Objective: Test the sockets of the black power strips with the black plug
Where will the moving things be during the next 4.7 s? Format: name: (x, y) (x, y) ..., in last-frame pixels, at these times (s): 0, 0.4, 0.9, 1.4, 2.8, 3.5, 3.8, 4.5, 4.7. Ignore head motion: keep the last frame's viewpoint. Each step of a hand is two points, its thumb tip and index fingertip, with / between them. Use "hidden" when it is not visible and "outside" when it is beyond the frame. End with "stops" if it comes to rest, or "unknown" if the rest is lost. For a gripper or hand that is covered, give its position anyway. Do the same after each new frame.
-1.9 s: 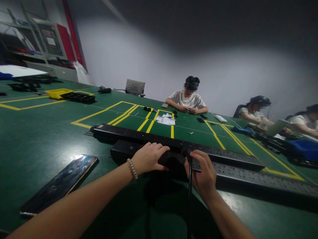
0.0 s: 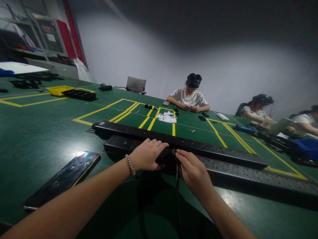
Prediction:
black plug with cable: (174, 152) (174, 153) (175, 153) (175, 153) (173, 153) (191, 150) (188, 152) (177, 150) (176, 151)
long black power strip: (220, 169) (220, 171) (221, 171) (221, 170) (217, 170) (225, 170) (222, 169) (214, 167) (214, 167)
left hand: (164, 165)/(168, 145) (163, 165)/(169, 148) (164, 164)/(171, 150) (164, 164)/(171, 151) (163, 164)/(170, 150) (165, 168)/(171, 147) (154, 164)/(162, 142) (168, 163)/(171, 143) (169, 163)/(171, 144)
right hand: (181, 160)/(173, 154) (181, 161)/(173, 155) (180, 161)/(173, 155) (180, 162)/(174, 155) (178, 162)/(172, 157) (194, 157)/(195, 152) (192, 159)/(191, 152) (182, 158)/(178, 149) (182, 158)/(176, 149)

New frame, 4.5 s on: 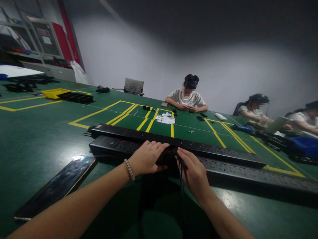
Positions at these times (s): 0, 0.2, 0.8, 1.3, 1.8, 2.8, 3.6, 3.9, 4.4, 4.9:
black plug with cable: (175, 152) (174, 152) (173, 153) (172, 154) (172, 155) (184, 148) (186, 153) (179, 154) (176, 154) (172, 154)
long black power strip: (213, 168) (213, 168) (213, 169) (213, 169) (214, 169) (217, 170) (219, 171) (214, 170) (211, 170) (209, 170)
left hand: (167, 166)/(169, 145) (167, 166)/(169, 145) (167, 165)/(169, 146) (166, 165)/(169, 149) (166, 166)/(169, 152) (166, 165)/(169, 153) (157, 165)/(162, 146) (161, 165)/(166, 146) (161, 166)/(168, 148) (162, 167)/(169, 150)
right hand: (180, 160)/(176, 150) (180, 160)/(174, 150) (178, 161)/(172, 153) (177, 161)/(170, 155) (177, 163)/(169, 156) (185, 160)/(179, 152) (191, 159)/(191, 155) (184, 160)/(183, 155) (181, 161)/(176, 155) (177, 161)/(170, 156)

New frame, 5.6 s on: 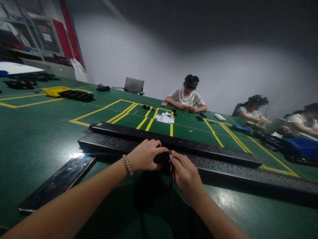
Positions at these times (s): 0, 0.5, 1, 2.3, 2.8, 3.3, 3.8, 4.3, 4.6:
black plug with cable: (170, 153) (170, 152) (181, 148) (173, 150) (170, 151) stops
long black power strip: (206, 167) (205, 167) (213, 168) (203, 165) (200, 165) stops
right hand: (174, 162)/(168, 156) (175, 162)/(170, 154) (185, 155)/(185, 150) (177, 159)/(172, 151) (175, 160)/(168, 154) stops

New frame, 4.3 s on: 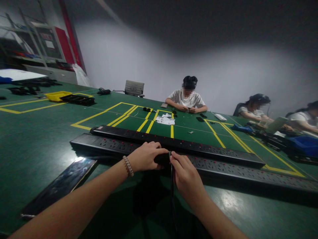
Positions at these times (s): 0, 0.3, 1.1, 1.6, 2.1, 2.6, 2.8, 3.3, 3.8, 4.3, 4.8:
black plug with cable: (170, 154) (170, 154) (171, 154) (187, 149) (185, 152) (174, 153) (173, 153) (170, 153) (170, 155) (169, 155) (179, 148)
left hand: (162, 166)/(168, 153) (162, 166)/(168, 152) (162, 166)/(167, 152) (161, 166)/(168, 151) (153, 165)/(160, 142) (162, 168)/(168, 143) (162, 167)/(168, 143) (162, 167)/(168, 146) (162, 167)/(168, 152) stops
right hand: (175, 164)/(168, 158) (175, 163)/(169, 157) (175, 164)/(169, 159) (188, 156)/(189, 151) (188, 158)/(189, 152) (178, 160)/(175, 152) (177, 160)/(174, 153) (174, 160)/(169, 154) (174, 163)/(167, 156) (173, 164)/(166, 157) (181, 158)/(176, 152)

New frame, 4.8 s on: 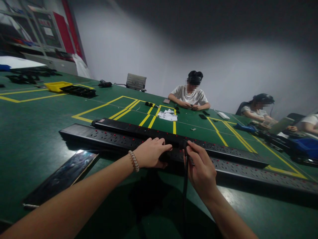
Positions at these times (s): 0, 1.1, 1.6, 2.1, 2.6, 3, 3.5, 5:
black plug with cable: (185, 145) (180, 150) (176, 150) (174, 149) (172, 150) (173, 151) (172, 151) (186, 143)
long black power strip: (201, 163) (192, 162) stops
right hand: (187, 155)/(182, 148) (185, 156)/(184, 152) (182, 158)/(176, 149) (180, 158)/(173, 150) (178, 158)/(171, 151) (177, 158)/(170, 152) (176, 160)/(170, 153) (181, 155)/(179, 159)

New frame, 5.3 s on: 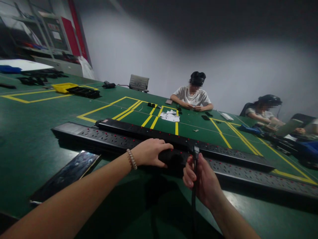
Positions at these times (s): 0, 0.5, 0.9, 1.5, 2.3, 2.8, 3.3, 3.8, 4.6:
black plug with cable: (196, 151) (199, 157) (200, 156) (181, 154) (178, 153) (178, 152) (177, 151) stops
long black power strip: (194, 164) (184, 160) (184, 159) (186, 160) (185, 161) (186, 162) (187, 158) stops
left hand: (167, 166)/(173, 149) (157, 161)/(165, 143) (158, 161)/(165, 144) (168, 165)/(174, 150) (166, 164)/(173, 150) (167, 164)/(174, 150) (168, 164)/(174, 149) stops
right hand: (197, 152)/(189, 161) (191, 160)/(200, 175) (204, 166)/(197, 151) (183, 159)/(184, 152) (181, 157)/(176, 151) (180, 157)/(176, 151) (179, 156)/(175, 151) (181, 160)/(176, 149) (183, 157)/(175, 153)

